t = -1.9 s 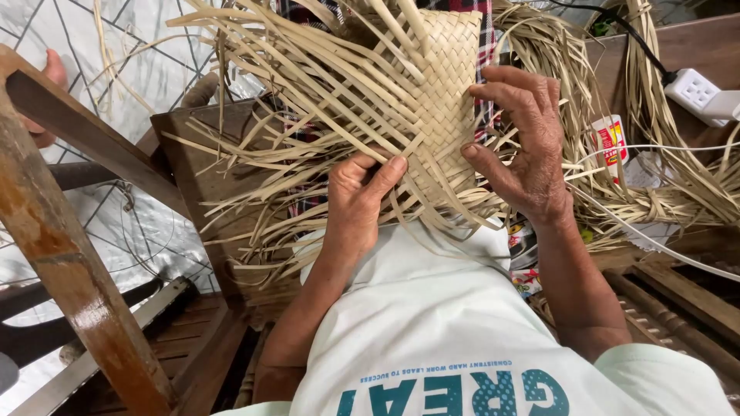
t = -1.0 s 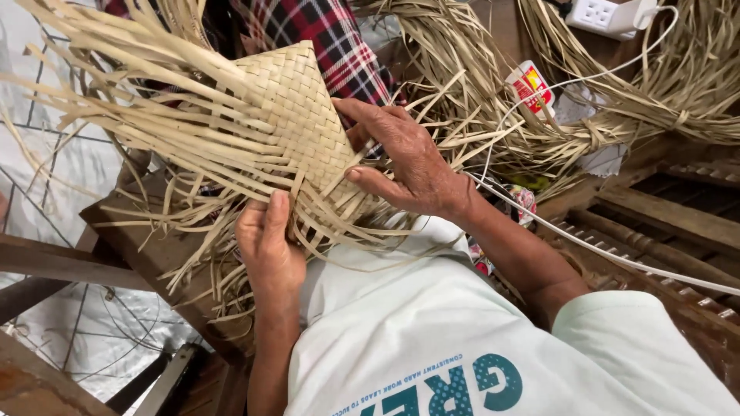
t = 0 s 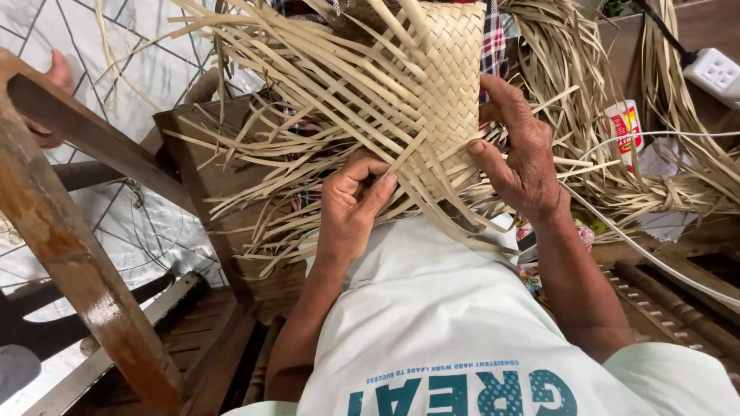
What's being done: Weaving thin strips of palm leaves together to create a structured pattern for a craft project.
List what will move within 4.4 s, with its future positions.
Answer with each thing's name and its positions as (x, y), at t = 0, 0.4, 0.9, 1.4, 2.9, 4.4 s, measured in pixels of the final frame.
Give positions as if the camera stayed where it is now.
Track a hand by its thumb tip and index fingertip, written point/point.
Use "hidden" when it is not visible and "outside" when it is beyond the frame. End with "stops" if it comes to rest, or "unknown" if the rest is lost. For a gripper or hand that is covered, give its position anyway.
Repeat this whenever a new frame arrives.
partly woven palm leaf basket: (425, 92) (432, 85) (426, 85) (432, 85) (441, 82) (434, 76)
left hand: (393, 180)/(396, 181) (390, 181)/(401, 180) (397, 176)/(399, 182) (403, 178)/(406, 189) (411, 179)/(419, 179) (407, 167)/(406, 184)
right hand: (465, 143)/(481, 77) (473, 143)/(487, 74) (469, 144)/(482, 70) (441, 160)/(432, 157) (459, 113)/(470, 57) (437, 166)/(428, 158)

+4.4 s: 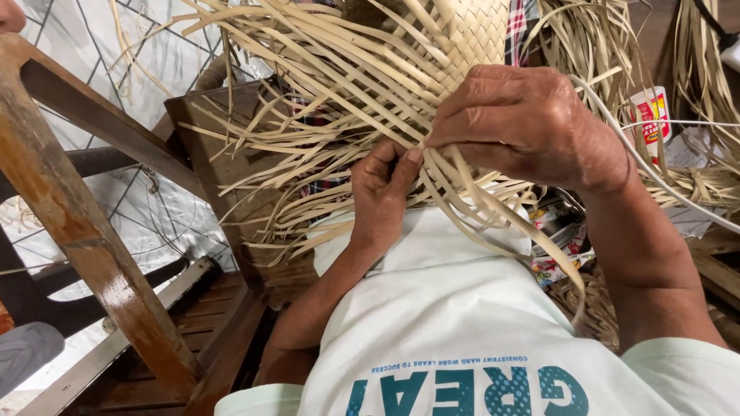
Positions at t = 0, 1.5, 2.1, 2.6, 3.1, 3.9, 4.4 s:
partly woven palm leaf basket: (449, 60) (455, 70) (460, 69) (450, 62) (452, 64) (456, 73) (450, 70)
left hand: (419, 156)/(416, 173) (424, 161)/(433, 163) (430, 160)/(427, 172) (426, 157)/(434, 155) (434, 158)/(432, 160) (431, 146)/(434, 154) (428, 144)/(437, 151)
right hand: (448, 152)/(440, 143) (433, 148)/(428, 152) (427, 128)/(446, 145) (463, 135)/(449, 123) (443, 145)/(444, 143) (448, 180)/(430, 195) (463, 160)/(446, 131)

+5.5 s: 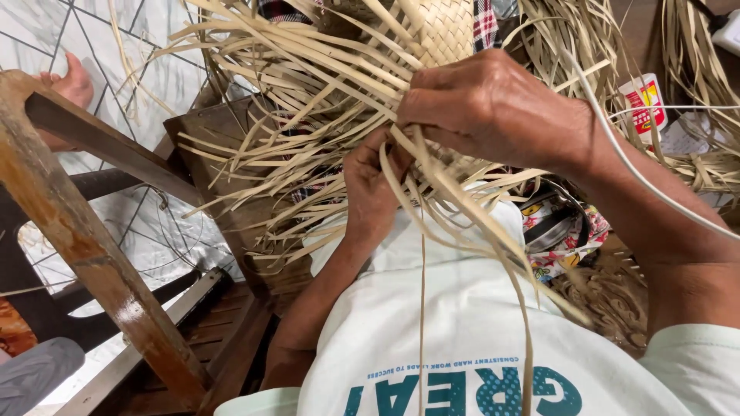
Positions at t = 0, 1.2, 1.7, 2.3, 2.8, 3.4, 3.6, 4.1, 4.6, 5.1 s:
left hand: (410, 150)/(415, 140) (417, 140)/(424, 145) (415, 142)/(410, 135) (402, 143)/(404, 126) (405, 121)/(399, 125) (388, 104)/(394, 112) (360, 87)/(357, 82) (279, 100)/(266, 66) (385, 134)/(383, 120) (425, 116)/(414, 128)
right hand: (418, 118)/(421, 125) (427, 140)/(424, 139) (413, 113)/(420, 115) (424, 146)/(423, 138) (456, 194)/(396, 181) (437, 207)/(416, 201) (433, 204)/(417, 203) (444, 205)/(431, 195) (435, 200)/(431, 197) (432, 202)/(428, 198)

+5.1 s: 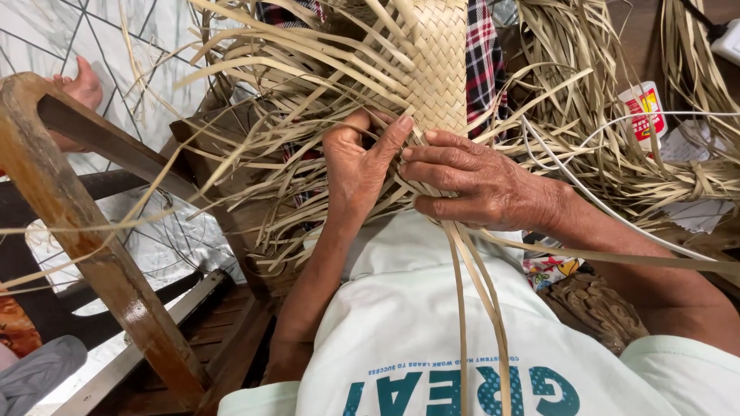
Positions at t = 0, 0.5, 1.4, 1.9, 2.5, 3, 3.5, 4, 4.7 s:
partly woven palm leaf basket: (421, 76) (398, 85) (392, 76) (382, 75) (389, 71) (395, 75) (403, 76) (419, 79) (404, 77)
left hand: (413, 122)/(404, 134) (387, 107)/(389, 124) (401, 140)/(377, 135) (402, 136)/(367, 128) (392, 114)/(332, 94) (398, 103)/(298, 63) (409, 127)/(388, 111) (408, 110)/(400, 91) (355, 186)/(330, 184)
right hand: (421, 203)/(418, 200) (478, 189)/(454, 195) (395, 127)/(388, 126) (403, 122)/(384, 115) (377, 120)/(377, 99) (461, 73)/(482, 78) outside/(493, 20) (284, 266)/(292, 274) (402, 142)/(444, 24)

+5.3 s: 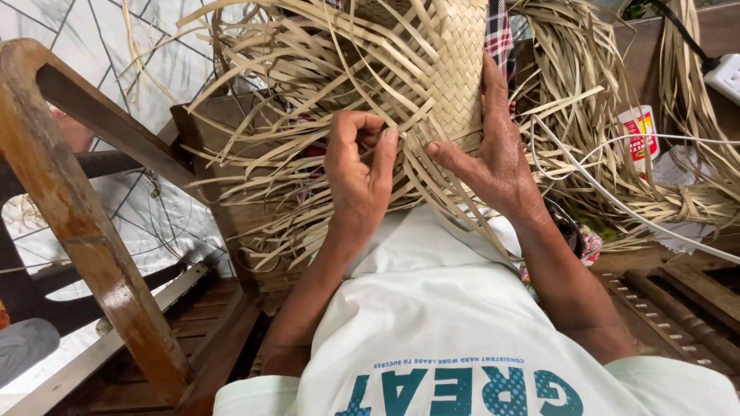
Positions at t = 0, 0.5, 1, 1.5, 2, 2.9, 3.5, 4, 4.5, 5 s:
left hand: (393, 133)/(383, 126) (400, 144)/(398, 152) (400, 151)/(404, 159) (398, 152)/(396, 166) (398, 158)/(394, 177) (401, 159)/(400, 170) (406, 150)/(405, 159) (405, 152)/(412, 150) (402, 158)/(408, 154) (407, 145)/(412, 157)
right hand: (422, 152)/(477, 51) (427, 155)/(478, 55) (425, 155)/(477, 49) (462, 143)/(474, 77) (449, 136)/(434, 107) (416, 144)/(401, 156) (417, 115)/(426, 125) (392, 127)/(384, 117) (387, 136)/(409, 139) (436, 133)/(433, 143)

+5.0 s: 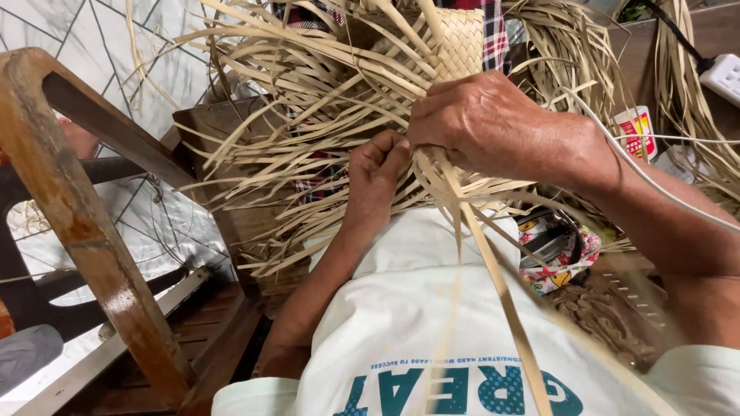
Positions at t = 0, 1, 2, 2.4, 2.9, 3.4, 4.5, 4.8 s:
left hand: (409, 147)/(414, 160) (412, 153)/(409, 136) (404, 151)/(411, 144) (402, 146)/(408, 135) (403, 135)/(412, 127) (420, 134)/(428, 137) (417, 135)/(415, 133) (415, 120)/(413, 129)
right hand: (437, 136)/(434, 146) (421, 120)/(410, 123) (405, 128)/(409, 128) (404, 112)/(412, 119) (409, 118)/(427, 117) (459, 138)/(451, 146) (415, 118)/(420, 110) (454, 155)/(445, 152)

